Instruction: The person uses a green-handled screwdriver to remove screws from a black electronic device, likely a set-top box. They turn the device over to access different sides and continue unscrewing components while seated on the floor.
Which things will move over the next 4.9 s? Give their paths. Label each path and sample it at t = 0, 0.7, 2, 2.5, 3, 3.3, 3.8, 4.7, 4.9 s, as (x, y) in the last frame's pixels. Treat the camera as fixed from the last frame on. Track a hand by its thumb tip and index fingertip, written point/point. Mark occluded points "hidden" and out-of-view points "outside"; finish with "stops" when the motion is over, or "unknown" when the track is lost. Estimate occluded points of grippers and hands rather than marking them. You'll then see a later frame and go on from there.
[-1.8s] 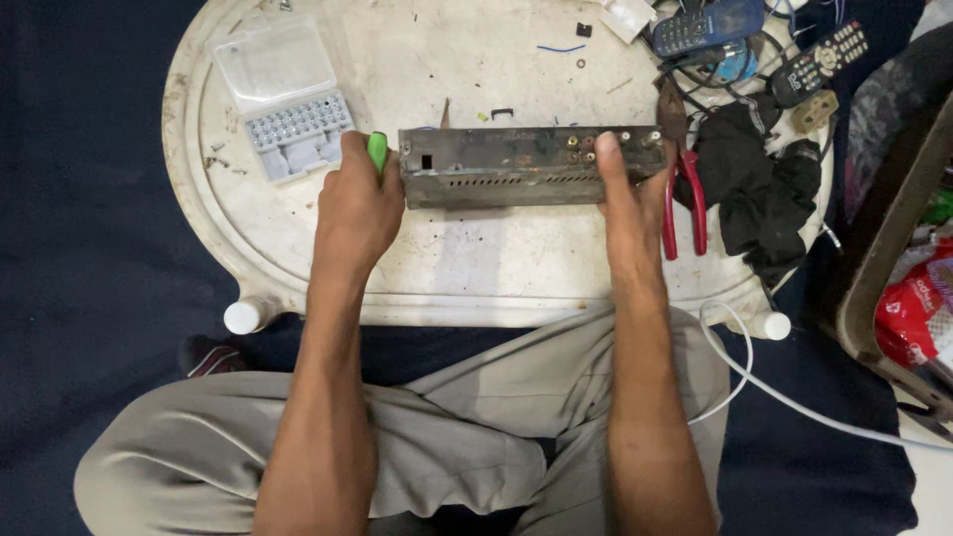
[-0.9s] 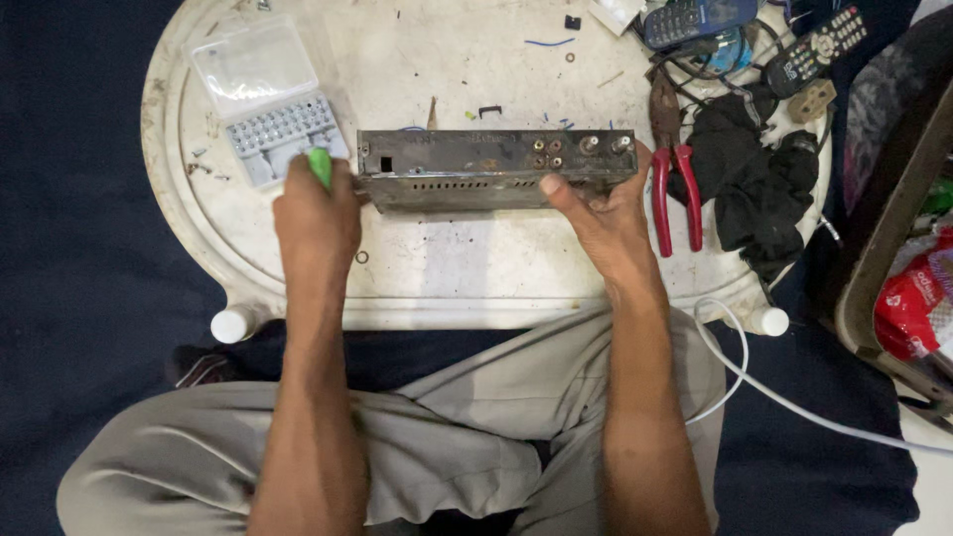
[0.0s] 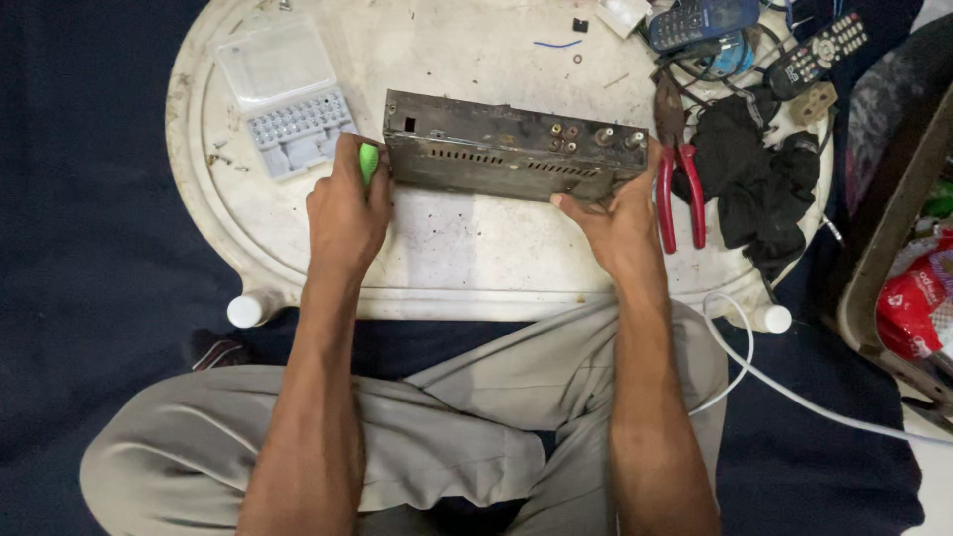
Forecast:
green-handled screwdriver: (368, 162) (341, 164) (352, 122) (353, 136) (385, 147) (423, 175) (473, 194) (451, 188) (460, 196)
left hand: (384, 162)/(371, 147) (365, 142)/(360, 138) (400, 98)/(398, 84) (391, 123)/(393, 124) (428, 149)/(420, 133) (450, 184)/(444, 155) (449, 201)/(454, 167) (457, 204)/(467, 150) (461, 208)/(469, 151)
right hand: (558, 202)/(641, 134) (567, 205)/(621, 141) (506, 176)/(539, 115) (524, 187)/(548, 126) (460, 193)/(479, 140) (469, 193)/(479, 150) (489, 199)/(480, 158) (480, 194)/(487, 159) (486, 200)/(488, 158)

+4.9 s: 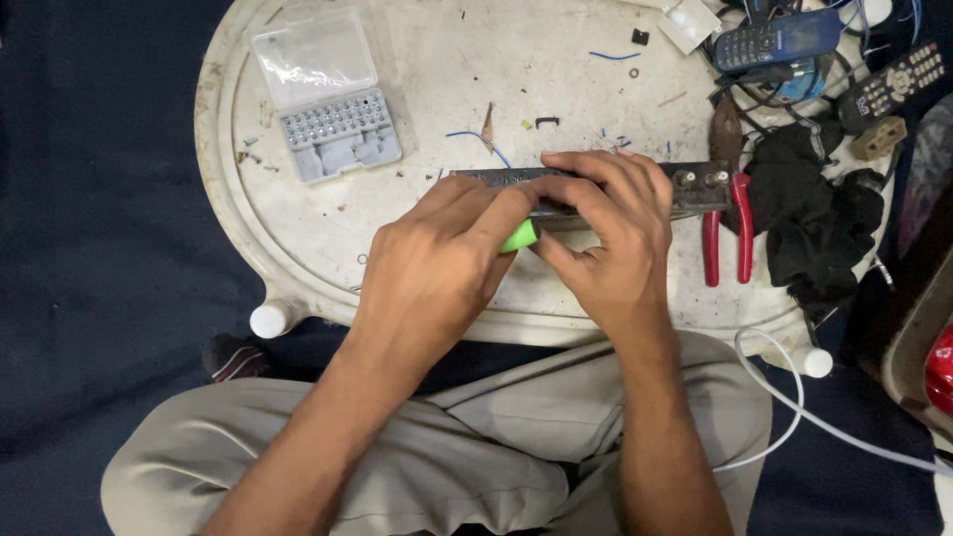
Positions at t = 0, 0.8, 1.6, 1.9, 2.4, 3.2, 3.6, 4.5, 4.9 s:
green-handled screwdriver: (517, 237) (508, 227) (493, 217) (487, 195) (481, 194) (451, 119) (452, 117) (459, 109) (478, 116)
left hand: (514, 248)/(533, 192) (514, 233)/(513, 186) (511, 229)/(508, 183) (525, 210)/(509, 168) (518, 215)/(501, 176) (472, 145)/(470, 94) (477, 143)/(452, 89) (494, 138)/(465, 83) (514, 152)/(489, 86)
right hand: (534, 232)/(544, 190) (528, 229)/(539, 193) (521, 227)/(540, 194) (524, 227)/(540, 187) (524, 227)/(541, 190) (513, 233)/(537, 195) (510, 243)/(523, 198) stops

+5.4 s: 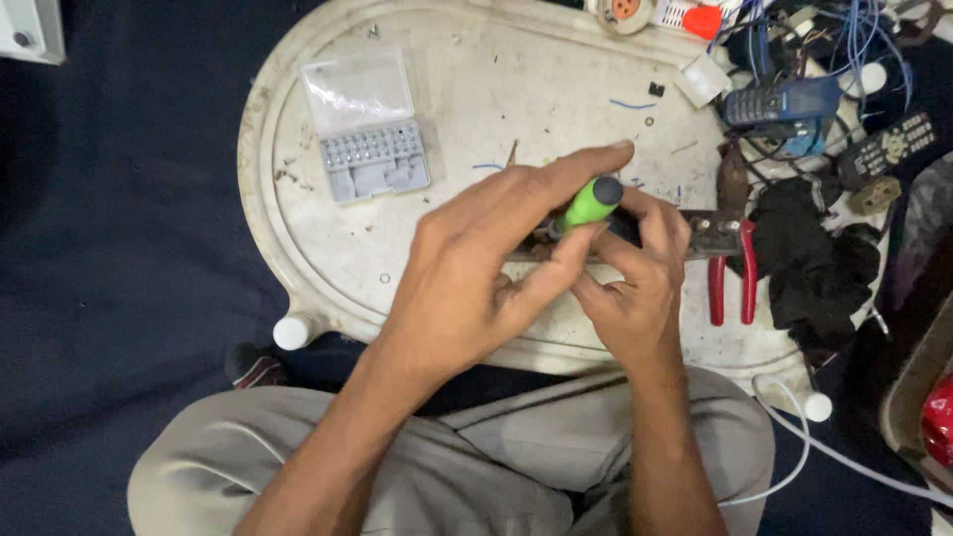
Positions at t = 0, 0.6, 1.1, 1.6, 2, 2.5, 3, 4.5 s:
green-handled screwdriver: (587, 207) (634, 218) (615, 219) (607, 222) (601, 225) (592, 229) (576, 239) hidden
left hand: (599, 232)/(612, 153) (624, 254)/(666, 178) (614, 240)/(647, 169) (631, 242)/(663, 182) (642, 258)/(653, 208) (617, 253)/(649, 197) (618, 255)/(605, 216) (619, 260)/(616, 218)

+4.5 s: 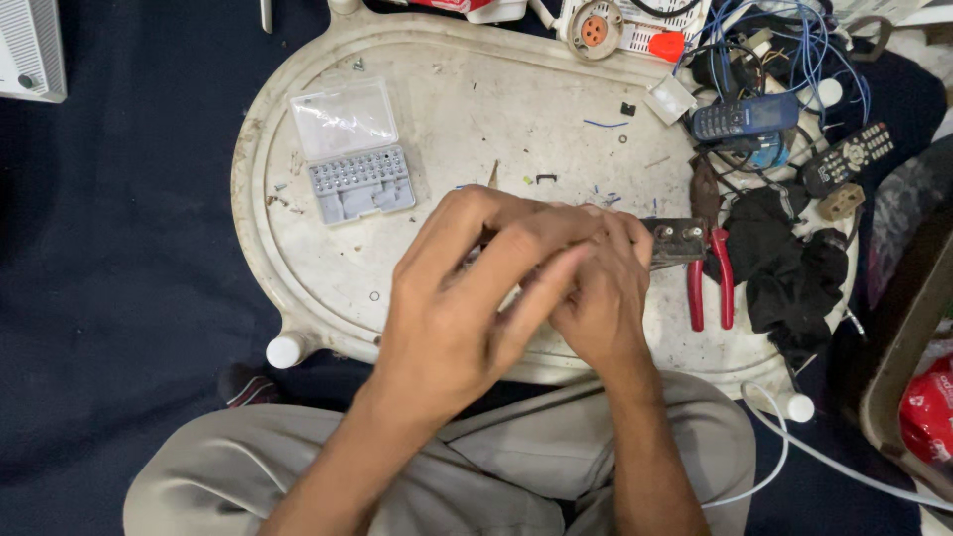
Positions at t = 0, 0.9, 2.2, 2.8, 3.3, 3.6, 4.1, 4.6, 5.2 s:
black metal set-top box: (587, 247) (587, 248) (600, 245) (605, 234) (592, 220) (609, 212) (616, 224) stops
green-handled screwdriver: hidden (558, 264) (442, 205) (432, 214) (425, 213) (426, 218) (462, 233) stops
left hand: (576, 269)/(567, 230) (587, 270)/(583, 223) (456, 213)/(441, 208) (464, 219)/(456, 224) (484, 212)/(475, 211) (493, 200)/(483, 189) (532, 220)/(521, 199) (531, 225)/(521, 204) (532, 213)/(523, 202)
right hand: (534, 261)/(545, 230) (529, 266)/(547, 224) (563, 278)/(586, 220) (587, 266)/(624, 209) (619, 247)/(675, 196) (655, 239)/(702, 186) (611, 258)/(679, 201) (612, 255)/(680, 201) (607, 259)/(686, 194)

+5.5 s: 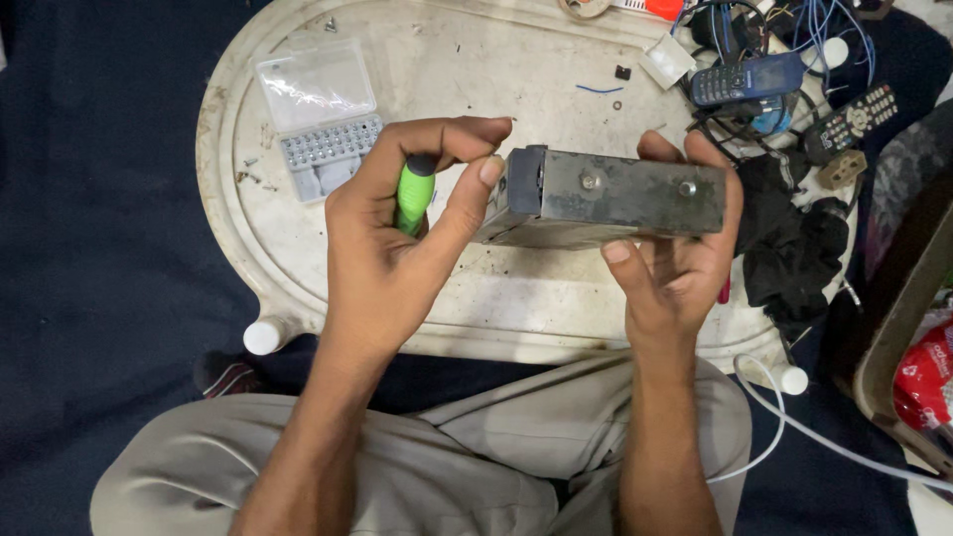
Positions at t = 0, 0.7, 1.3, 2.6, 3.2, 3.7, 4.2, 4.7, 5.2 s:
green-handled screwdriver: (414, 198) (439, 211) (433, 205) (439, 207) (443, 191) (442, 184) (457, 191) (451, 191) (415, 202)
left hand: (492, 172)/(480, 161) (509, 195)/(492, 181) (519, 194)/(500, 172) (495, 180)/(485, 173) (494, 165)/(483, 164) (491, 159)/(480, 150) (506, 169)/(495, 166) (501, 167)/(495, 170) (491, 175)/(466, 157)
right hand: (604, 241)/(694, 155) (603, 233)/(683, 171) (599, 231)/(688, 173) (602, 245)/(685, 180) (592, 242)/(676, 181) (597, 248)/(679, 185) (599, 239)/(677, 182) (600, 242)/(679, 174) (589, 249)/(672, 163)

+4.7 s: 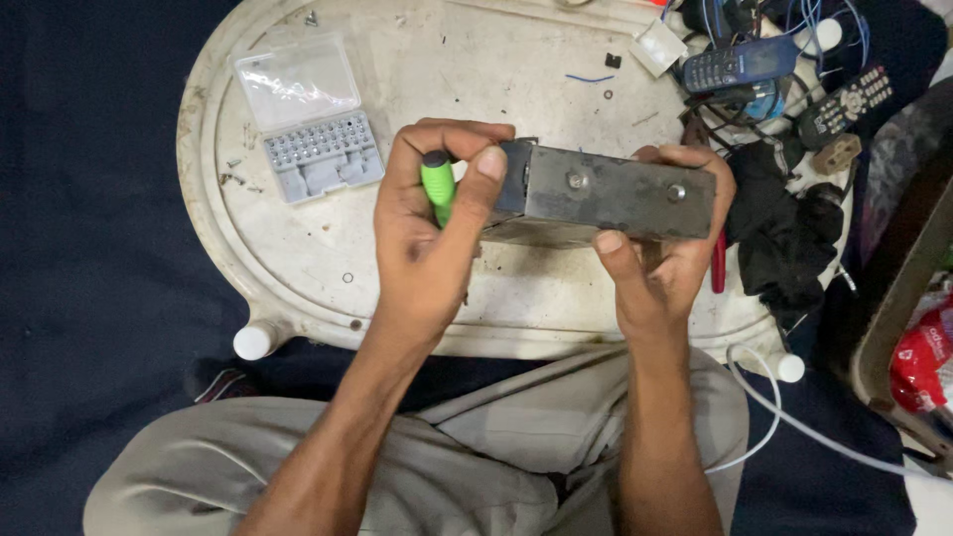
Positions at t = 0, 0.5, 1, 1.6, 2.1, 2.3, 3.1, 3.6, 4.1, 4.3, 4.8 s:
black metal set-top box: (603, 195) (592, 196) (584, 200) (542, 208) (582, 258) (582, 264) (567, 262) stops
green-handled screwdriver: (439, 188) (401, 201) (512, 254) (350, 189) (413, 229) (406, 226) (421, 232) (455, 242) (461, 253) (425, 234) (408, 228)
left hand: (490, 161)/(485, 164) (480, 171)/(453, 152) (565, 217)/(564, 192) (412, 154)/(406, 152) (444, 211)/(451, 229) (430, 220)/(434, 232) (462, 219)/(453, 197) (462, 250)/(460, 205) (461, 250)/(464, 217) (472, 221)/(458, 206) (468, 222)/(452, 208)
right hand: (596, 236)/(676, 163) (584, 243)/(669, 153) (572, 245)/(661, 141) (541, 256)/(686, 135) (513, 271)/(543, 160) (488, 276)/(498, 172) (473, 264)/(489, 196) (478, 264)/(490, 193) (479, 262)/(492, 193) (471, 260)/(490, 191) (472, 256)/(484, 197)

